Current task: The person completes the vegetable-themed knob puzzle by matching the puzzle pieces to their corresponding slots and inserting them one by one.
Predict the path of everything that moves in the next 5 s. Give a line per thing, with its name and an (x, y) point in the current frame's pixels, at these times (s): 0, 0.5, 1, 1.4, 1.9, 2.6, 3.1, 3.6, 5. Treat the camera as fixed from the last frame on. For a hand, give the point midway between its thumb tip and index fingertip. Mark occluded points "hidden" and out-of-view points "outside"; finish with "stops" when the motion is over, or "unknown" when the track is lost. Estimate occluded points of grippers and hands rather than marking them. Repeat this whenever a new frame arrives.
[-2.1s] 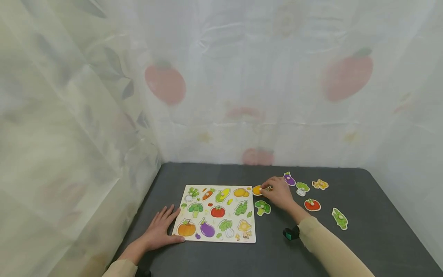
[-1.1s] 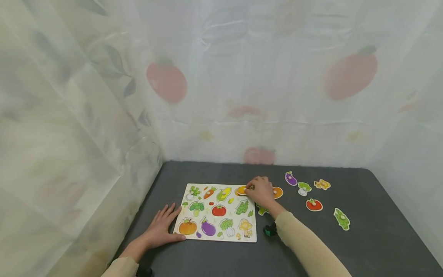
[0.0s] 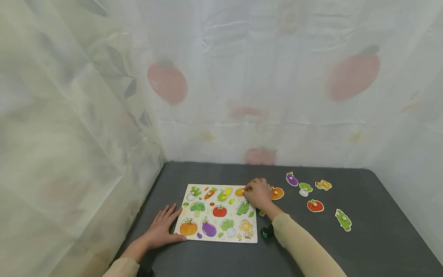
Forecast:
green broccoli puzzle piece: (264, 210) (264, 210) (264, 210) (264, 210) (264, 210) (264, 207) (265, 208) (264, 208) (220, 202)
right hand: (239, 193) (239, 193) (250, 187) (256, 194) (260, 207) (260, 209) (260, 208) (260, 209) (215, 203)

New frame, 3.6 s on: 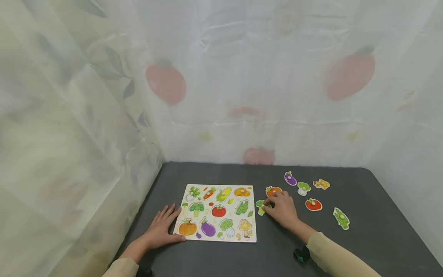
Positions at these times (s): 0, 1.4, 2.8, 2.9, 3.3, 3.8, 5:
green broccoli puzzle piece: (263, 207) (219, 202) (197, 209) stops
right hand: (259, 208) (214, 203) (192, 208) (191, 208) (191, 209) (192, 209) (246, 185)

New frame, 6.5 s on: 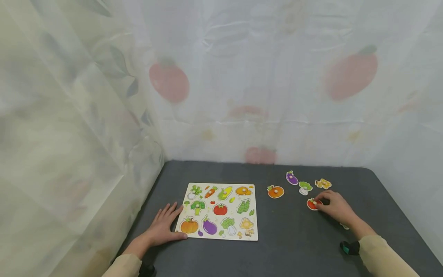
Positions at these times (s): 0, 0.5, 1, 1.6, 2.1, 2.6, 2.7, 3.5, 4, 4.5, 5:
red tomato puzzle piece: (315, 204) (315, 204) (315, 204) (311, 203) (281, 199) (244, 203) (239, 204) (221, 209) (220, 209) (220, 209) hidden
right hand: (310, 206) (310, 205) (311, 206) (307, 204) (278, 201) (240, 204) (235, 205) (217, 211) stops

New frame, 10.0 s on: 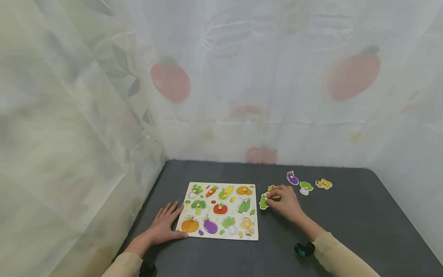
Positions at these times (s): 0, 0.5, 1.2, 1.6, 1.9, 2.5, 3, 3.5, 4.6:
green pea pod puzzle piece: (266, 201) (257, 203) (245, 206) stops
right hand: (262, 202) (253, 205) (242, 207) (241, 207) (240, 207) (240, 207) (244, 205) (264, 192) (273, 191)

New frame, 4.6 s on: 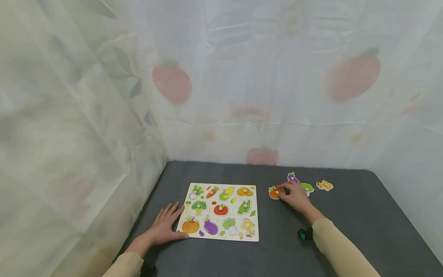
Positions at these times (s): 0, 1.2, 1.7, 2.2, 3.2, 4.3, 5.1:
orange pumpkin puzzle piece: (277, 193) (277, 193) (277, 193) (277, 193) (248, 197) (194, 225) (190, 225)
right hand: (273, 192) (273, 194) (273, 194) (273, 194) (244, 199) (189, 226) (184, 227)

